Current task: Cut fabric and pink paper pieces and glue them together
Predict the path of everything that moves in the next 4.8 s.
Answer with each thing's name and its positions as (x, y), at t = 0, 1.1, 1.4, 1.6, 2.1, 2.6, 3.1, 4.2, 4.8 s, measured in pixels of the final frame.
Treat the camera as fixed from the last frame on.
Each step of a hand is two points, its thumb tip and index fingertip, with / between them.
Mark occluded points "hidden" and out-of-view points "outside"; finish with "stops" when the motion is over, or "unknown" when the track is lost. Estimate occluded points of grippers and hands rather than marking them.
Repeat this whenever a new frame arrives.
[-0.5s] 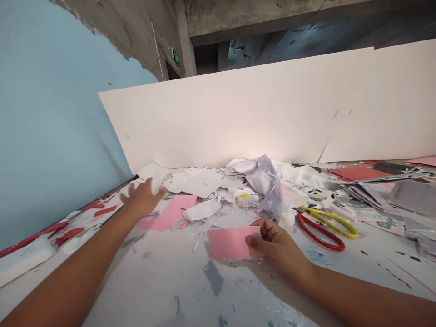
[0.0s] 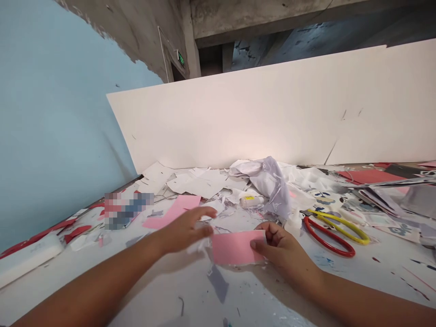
pink paper rectangle with fabric backing: (238, 248) (243, 254) (244, 254) (248, 252) (244, 245) (245, 237) (239, 238) stops
left hand: (209, 221)/(212, 211) (243, 237)/(238, 243) (243, 240)/(238, 247) (238, 238)/(235, 244) (230, 231)/(226, 238) (224, 224)/(219, 232) (218, 232)/(208, 239) (221, 234)/(217, 238) (219, 234)/(214, 239)
right hand: (252, 239)/(257, 237) (253, 234)/(255, 240) (253, 235)/(254, 241) (256, 233)/(259, 241) (257, 231)/(261, 239) (258, 232)/(274, 244) (255, 235)/(262, 241) (252, 241)/(255, 240) (253, 235)/(258, 241)

